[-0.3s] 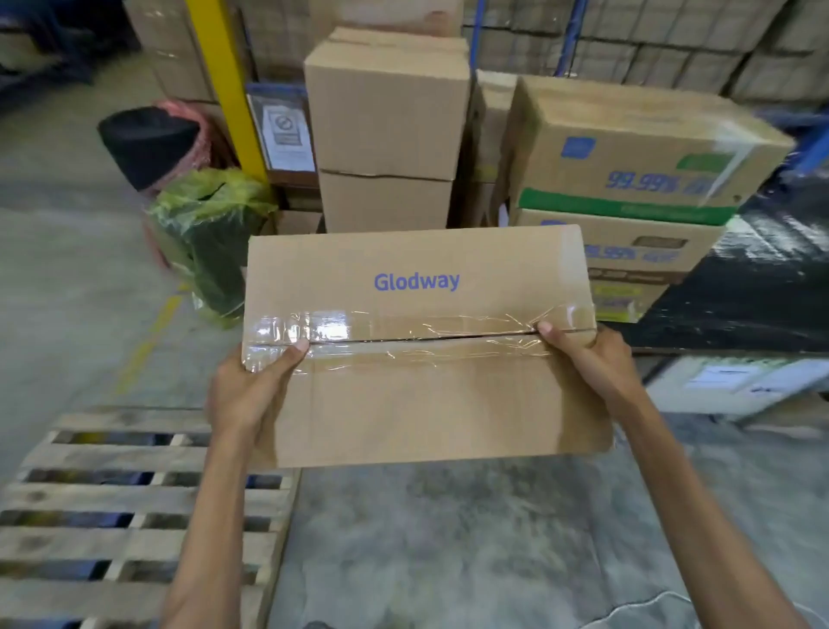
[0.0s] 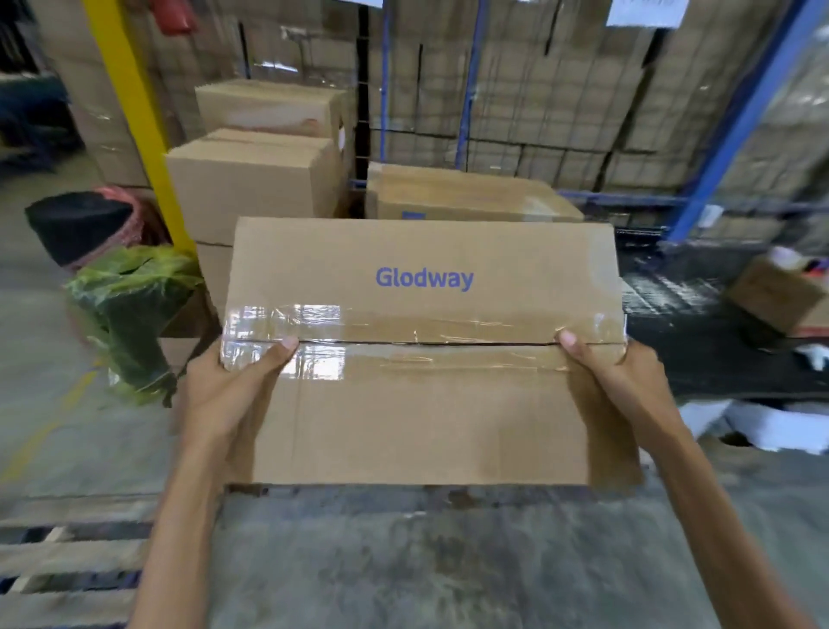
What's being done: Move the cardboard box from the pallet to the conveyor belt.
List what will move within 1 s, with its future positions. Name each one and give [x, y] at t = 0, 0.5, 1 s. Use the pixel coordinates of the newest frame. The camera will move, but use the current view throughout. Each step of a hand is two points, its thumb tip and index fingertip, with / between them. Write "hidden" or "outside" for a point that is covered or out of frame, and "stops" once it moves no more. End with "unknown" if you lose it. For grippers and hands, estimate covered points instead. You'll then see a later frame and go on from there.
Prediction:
Glodway cardboard box with pink stripe: [427, 350] [594, 97] [516, 101]
left hand: [294, 341]/[270, 338] [446, 34]/[425, 70] [434, 41]/[400, 65]
right hand: [560, 333]/[576, 345] [753, 75]/[745, 107] [611, 59]/[604, 90]

